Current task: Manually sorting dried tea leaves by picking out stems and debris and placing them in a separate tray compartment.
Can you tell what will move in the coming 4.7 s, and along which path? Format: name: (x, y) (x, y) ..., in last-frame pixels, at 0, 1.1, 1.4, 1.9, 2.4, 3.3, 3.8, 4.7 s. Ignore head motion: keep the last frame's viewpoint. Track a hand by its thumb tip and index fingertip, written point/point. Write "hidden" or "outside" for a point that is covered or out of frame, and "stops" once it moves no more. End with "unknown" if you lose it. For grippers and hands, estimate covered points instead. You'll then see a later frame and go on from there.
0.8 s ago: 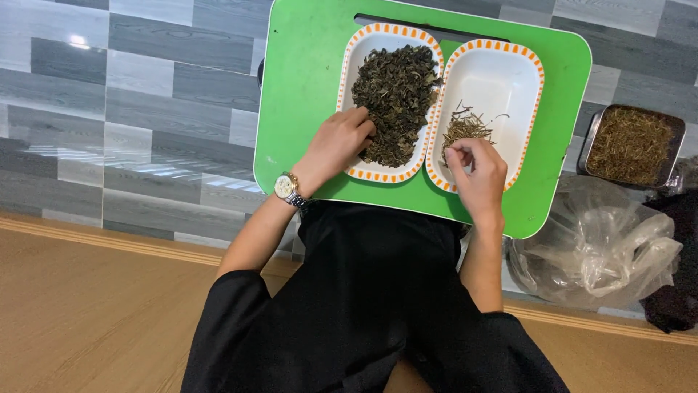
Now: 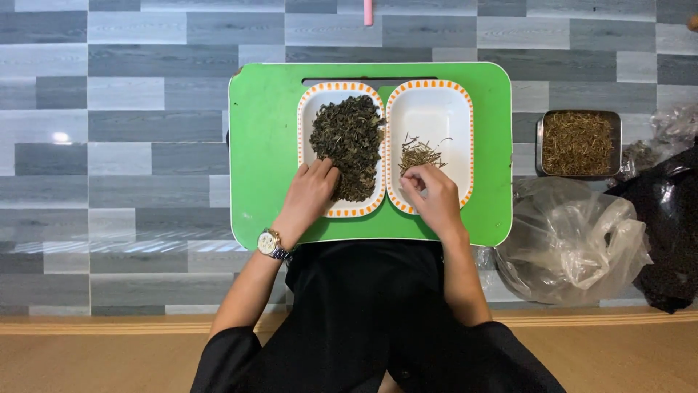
small dried tea stem: hidden (354, 191) (401, 168) hidden hidden hidden hidden hidden
left hand: (331, 183)/(332, 183) (355, 188)/(348, 189) (332, 190)/(333, 189) (330, 186)/(333, 187) (325, 178)/(318, 179) (336, 189)/(333, 183) (335, 182)/(334, 182) (334, 177)/(328, 176)
right hand: (403, 179)/(406, 180) (356, 188)/(359, 189) (399, 174)/(402, 174) (415, 171)/(420, 168) stops

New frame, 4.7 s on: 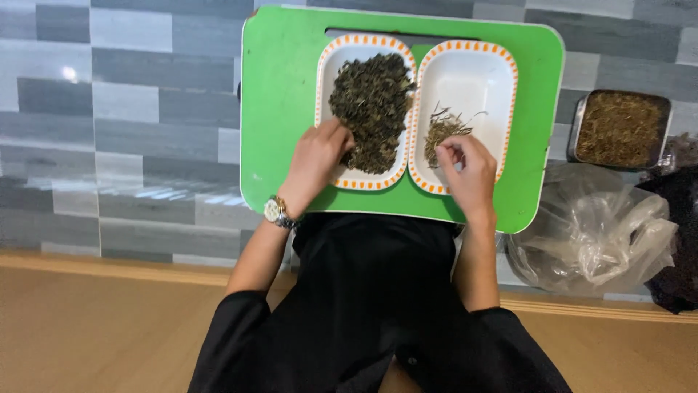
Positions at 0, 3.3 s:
left hand: (352, 143)/(345, 142) (362, 111)/(350, 101)
right hand: (439, 146)/(443, 147) outside

